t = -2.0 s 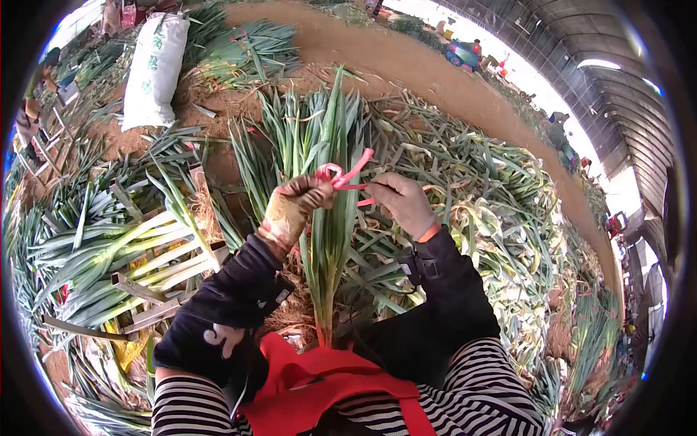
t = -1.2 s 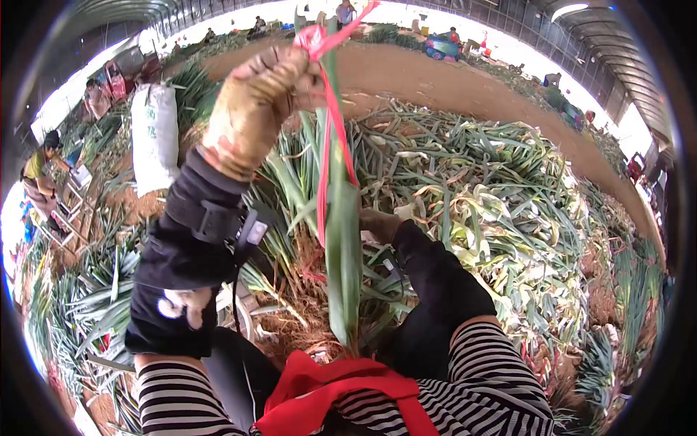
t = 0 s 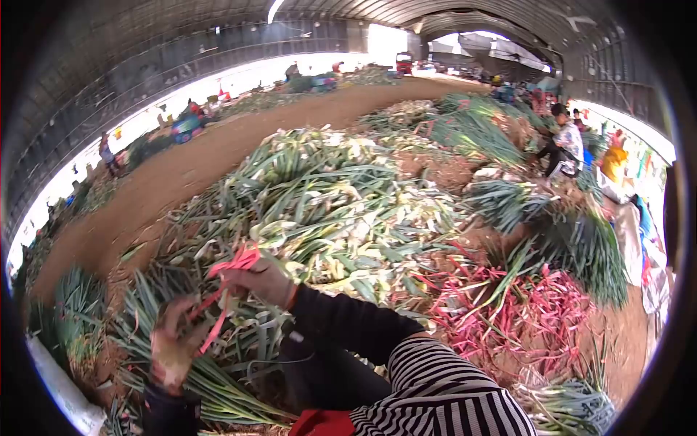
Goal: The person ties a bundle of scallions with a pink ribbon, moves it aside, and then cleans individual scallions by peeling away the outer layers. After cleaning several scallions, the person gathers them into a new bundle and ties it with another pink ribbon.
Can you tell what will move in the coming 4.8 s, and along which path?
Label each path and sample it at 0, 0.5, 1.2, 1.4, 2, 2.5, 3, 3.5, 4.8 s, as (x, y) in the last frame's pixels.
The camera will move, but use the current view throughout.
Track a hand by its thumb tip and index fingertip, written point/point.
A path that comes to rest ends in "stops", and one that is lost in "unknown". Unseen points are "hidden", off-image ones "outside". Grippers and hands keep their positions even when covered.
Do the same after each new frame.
pink ribbon: (227, 278) (462, 240) hidden hidden hidden hidden hidden hidden hidden
scallion: hidden hidden hidden outside outside outside (182, 429) (110, 389) (128, 386)
left hand: (203, 332)/(192, 305) (195, 428)/(182, 396) (167, 416)/(176, 418) (161, 418)/(168, 418) outside outside outside (129, 416)/(131, 412) (141, 384)/(145, 382)
right hand: (231, 274)/(224, 274) (473, 226)/(477, 228) (374, 167)/(369, 167) (135, 237)/(131, 234) (222, 405)/(226, 400) outside/(249, 430) (231, 427)/(229, 426) (156, 385)/(155, 394) (169, 395)/(170, 393)

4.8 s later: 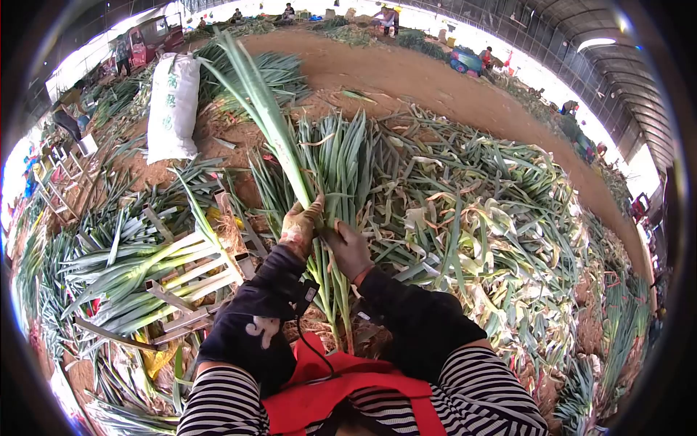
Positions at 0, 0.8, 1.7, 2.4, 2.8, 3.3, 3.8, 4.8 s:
scallion: (298, 183) (214, 186) (245, 199) (232, 196) (227, 199) (206, 203) (195, 203) (183, 207)
left hand: (320, 198)/(321, 199) (213, 184)/(216, 181) (241, 180)/(251, 181) (242, 190)/(255, 182) (234, 188)/(247, 181) (187, 190)/(214, 171) (164, 194)/(199, 161) (173, 191)/(182, 178)
right hand: (328, 233)/(329, 231) (472, 214)/(485, 210) (315, 238)/(330, 220) (306, 239)/(308, 228) (308, 261)/(302, 249) (336, 218)/(327, 226) (299, 264)/(293, 261) (403, 207)/(423, 185)

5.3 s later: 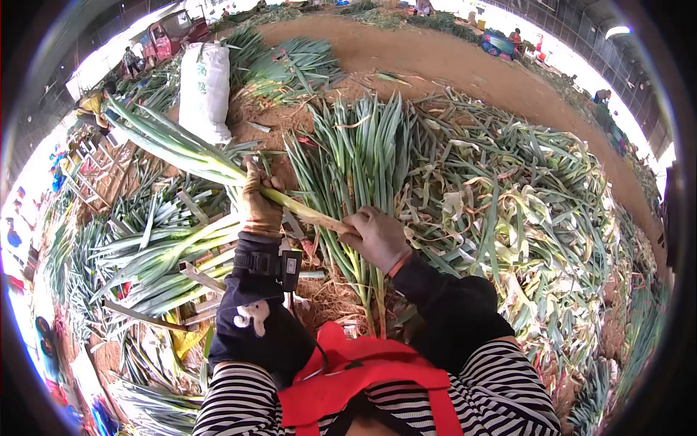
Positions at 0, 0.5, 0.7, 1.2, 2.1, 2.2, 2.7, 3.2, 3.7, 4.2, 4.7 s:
scallion: (251, 185) (251, 186) (243, 188) (232, 189) (246, 190) (238, 194) (234, 226) (257, 227) (237, 211) stops
scallion: hidden hidden hidden hidden hidden hidden (351, 268) (351, 268) (356, 244) (354, 200) (317, 176)
left hand: (247, 164)/(258, 172) (246, 167)/(254, 180) (232, 168)/(240, 177) (226, 174)/(225, 179) (253, 182)/(243, 183) (249, 190)/(234, 185) (236, 217)/(238, 219) (261, 203)/(256, 196) (290, 210)/(282, 201) (345, 186)/(341, 180) (323, 159)/(299, 157)
right hand: (341, 242)/(350, 225) (346, 234)/(353, 228) (368, 205)/(368, 206) (397, 200)/(417, 186) (342, 252)/(351, 245) (347, 264)/(357, 256) (386, 318)/(388, 312) (384, 304)/(380, 297) (357, 279)/(357, 277) (377, 222)/(376, 215) (367, 222)/(363, 226)

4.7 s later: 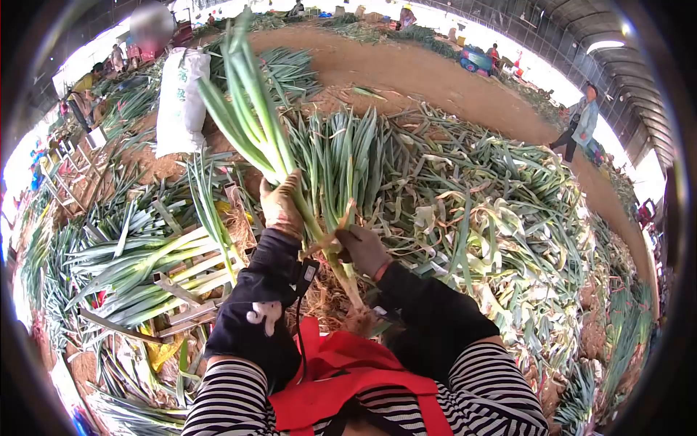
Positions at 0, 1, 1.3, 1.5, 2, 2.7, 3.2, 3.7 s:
scallion: (292, 191) (179, 184) (156, 186) (181, 190) (170, 194) (209, 191) (196, 215) (202, 200)
left hand: (298, 173)/(274, 170) (227, 161)/(220, 163) (201, 164)/(220, 150) (214, 165)/(223, 168) (185, 168)/(197, 171) (184, 171)/(208, 163) (142, 198)/(174, 177) (160, 197)/(204, 176)
right hand: (339, 236)/(336, 239) (368, 272)/(363, 245) (334, 290)/(337, 282) (332, 286)/(341, 272) (352, 304)/(348, 284) (332, 241)/(312, 258) (309, 281)/(310, 268) (305, 247)/(313, 253)

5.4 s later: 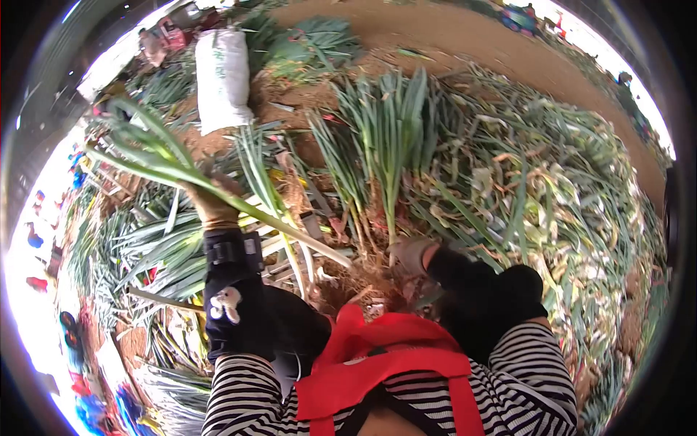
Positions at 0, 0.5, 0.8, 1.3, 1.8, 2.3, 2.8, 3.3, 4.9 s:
scallion: (223, 196) (234, 189) (231, 197) (271, 212) (275, 204) (263, 201) (263, 201) (263, 201) hidden
scallion: (390, 196) (390, 196) (390, 196) (390, 196) (406, 197) (388, 151) (345, 160) (334, 153) (233, 157)
left hand: (175, 179)/(210, 161) (214, 170)/(231, 174) (216, 170)/(230, 179) (267, 200)/(266, 197) (285, 173)/(288, 174) (329, 176)/(331, 173) (353, 143)/(357, 150) (332, 137)/(345, 139) (217, 146)/(232, 133)
right hand: (387, 273)/(380, 259) (383, 316)/(375, 306) (397, 314)/(390, 306) (400, 277)/(407, 271) (412, 268)/(428, 267) (403, 195)/(401, 205) (396, 253)/(403, 228) (381, 176)/(367, 177) (404, 219)/(407, 190)

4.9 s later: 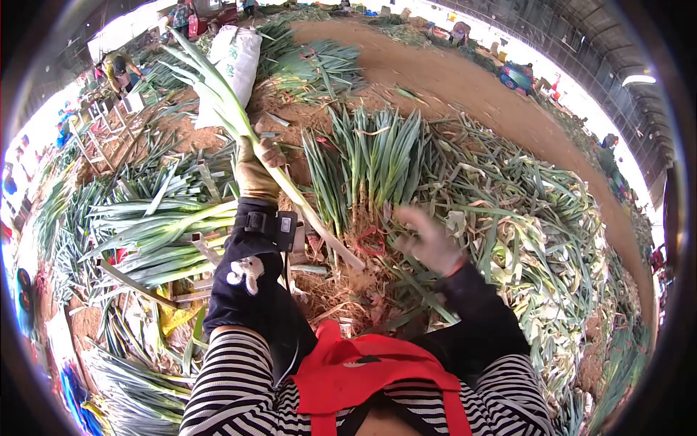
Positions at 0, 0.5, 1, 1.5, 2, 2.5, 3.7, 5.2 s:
scallion: (259, 150) (240, 188) (254, 224) (263, 206) (263, 206) (263, 206) (263, 206) hidden
scallion: hidden (340, 222) (340, 222) (344, 212) (354, 186) (400, 210) (377, 174) (299, 167)
scallion: hidden (330, 227) (330, 227) (334, 216) (341, 183) (363, 214) stops
left hand: (240, 137)/(259, 129) (247, 182)/(234, 171) (258, 225)/(251, 217) (295, 184)/(290, 172) (311, 203)/(304, 191) (347, 215)/(340, 202) (390, 184)/(381, 174) (289, 136)/(292, 147)
right hand: (400, 238)/(403, 215) (328, 327)/(325, 326) (368, 305)/(371, 303) (334, 265)/(347, 262) (355, 240)/(351, 238) (407, 266)/(407, 264) (385, 206)/(383, 199) (465, 224)/(473, 207)

